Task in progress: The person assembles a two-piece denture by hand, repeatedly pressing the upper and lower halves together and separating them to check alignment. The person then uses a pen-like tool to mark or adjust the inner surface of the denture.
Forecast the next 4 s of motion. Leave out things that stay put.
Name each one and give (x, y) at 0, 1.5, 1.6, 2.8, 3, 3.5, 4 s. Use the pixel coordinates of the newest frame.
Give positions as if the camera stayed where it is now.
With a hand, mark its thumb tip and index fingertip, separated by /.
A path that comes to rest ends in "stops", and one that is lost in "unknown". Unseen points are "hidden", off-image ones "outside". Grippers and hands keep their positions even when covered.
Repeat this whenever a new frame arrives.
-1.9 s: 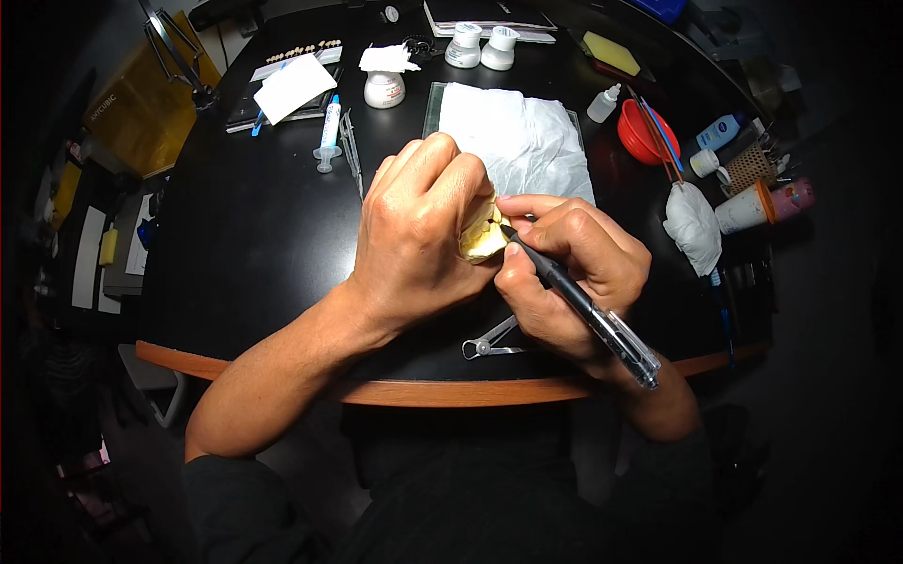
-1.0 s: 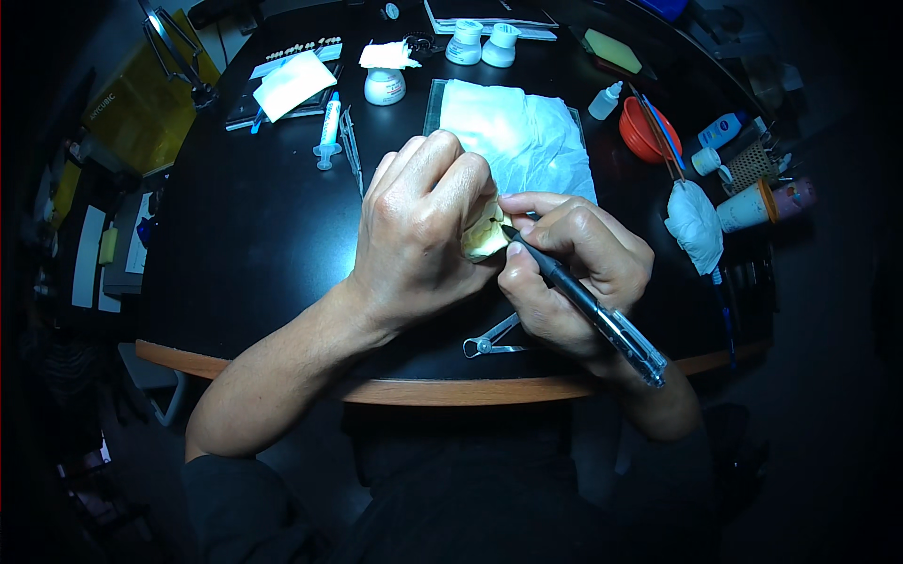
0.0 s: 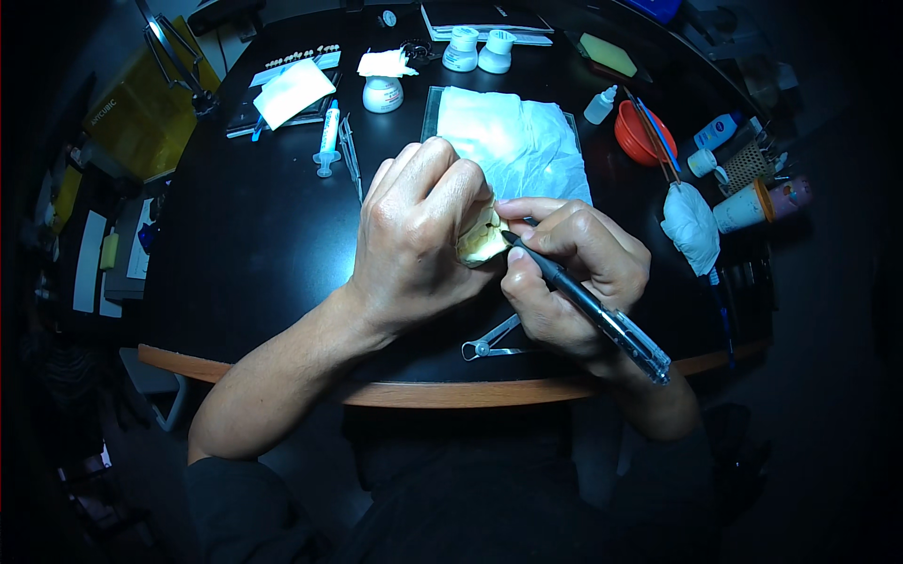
yellow dental model: (481, 238) (479, 236) (480, 236) (490, 176) (494, 193) stops
black pen: (587, 305) (580, 302) (579, 302) (596, 255) (592, 266) (609, 262) (617, 266)
left hand: (491, 243)/(474, 211) (493, 245)/(474, 210) (493, 245)/(474, 210) (477, 216)/(471, 132) (470, 240)/(479, 143) (475, 234)/(504, 159) (481, 230)/(512, 160)
right hand: (515, 252)/(532, 244) (510, 252)/(528, 243) (512, 252)/(528, 240) (506, 228)/(534, 173) (510, 233)/(544, 189) (549, 214)/(554, 155) (572, 224)/(577, 193)

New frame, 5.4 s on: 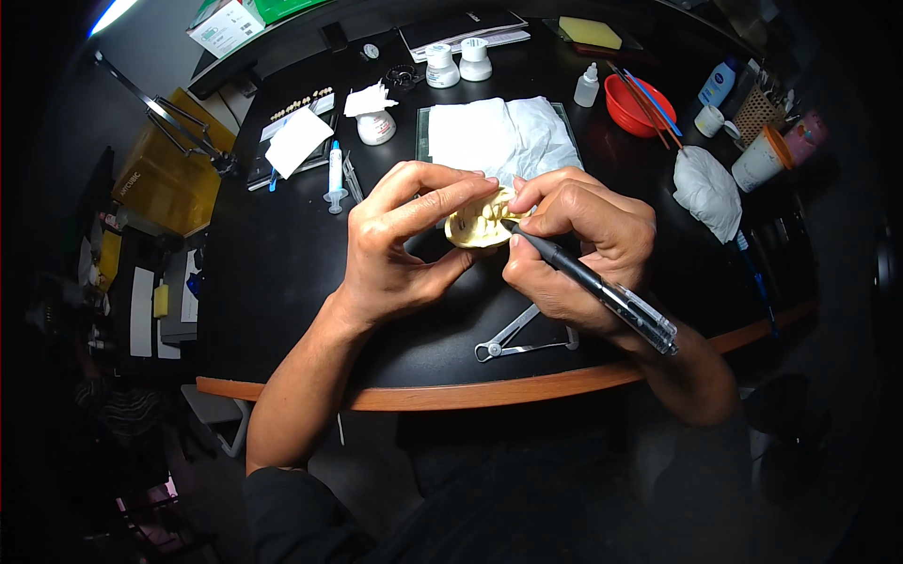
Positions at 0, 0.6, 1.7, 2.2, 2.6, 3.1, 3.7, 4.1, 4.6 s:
black pen: (590, 282) (592, 281) (594, 281) (594, 280) (593, 280) (596, 279) (614, 279) (615, 227) (609, 233)

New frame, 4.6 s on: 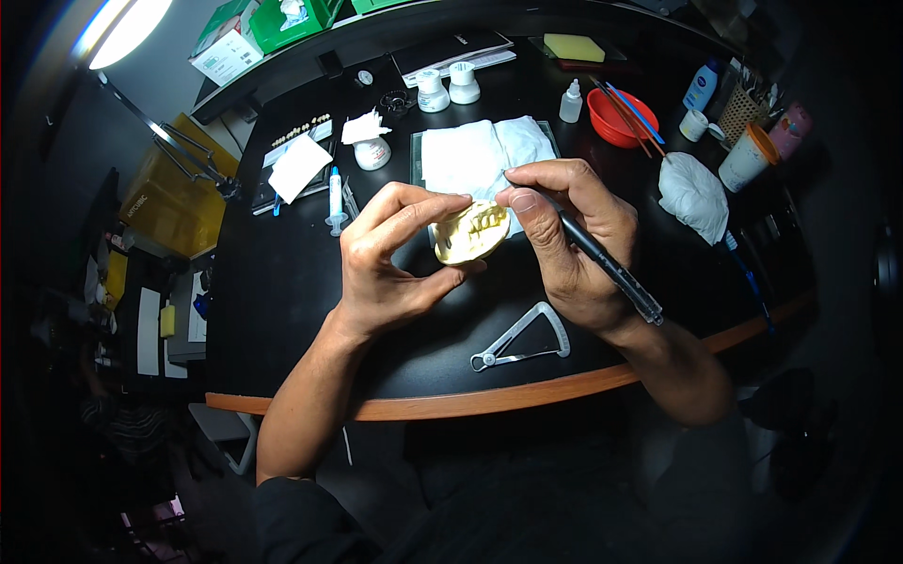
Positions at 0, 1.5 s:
black pen: (586, 244) (559, 263)
left hand: (464, 262)/(468, 200) (466, 243)/(460, 210)
right hand: (509, 203)/(513, 182) (515, 233)/(493, 202)

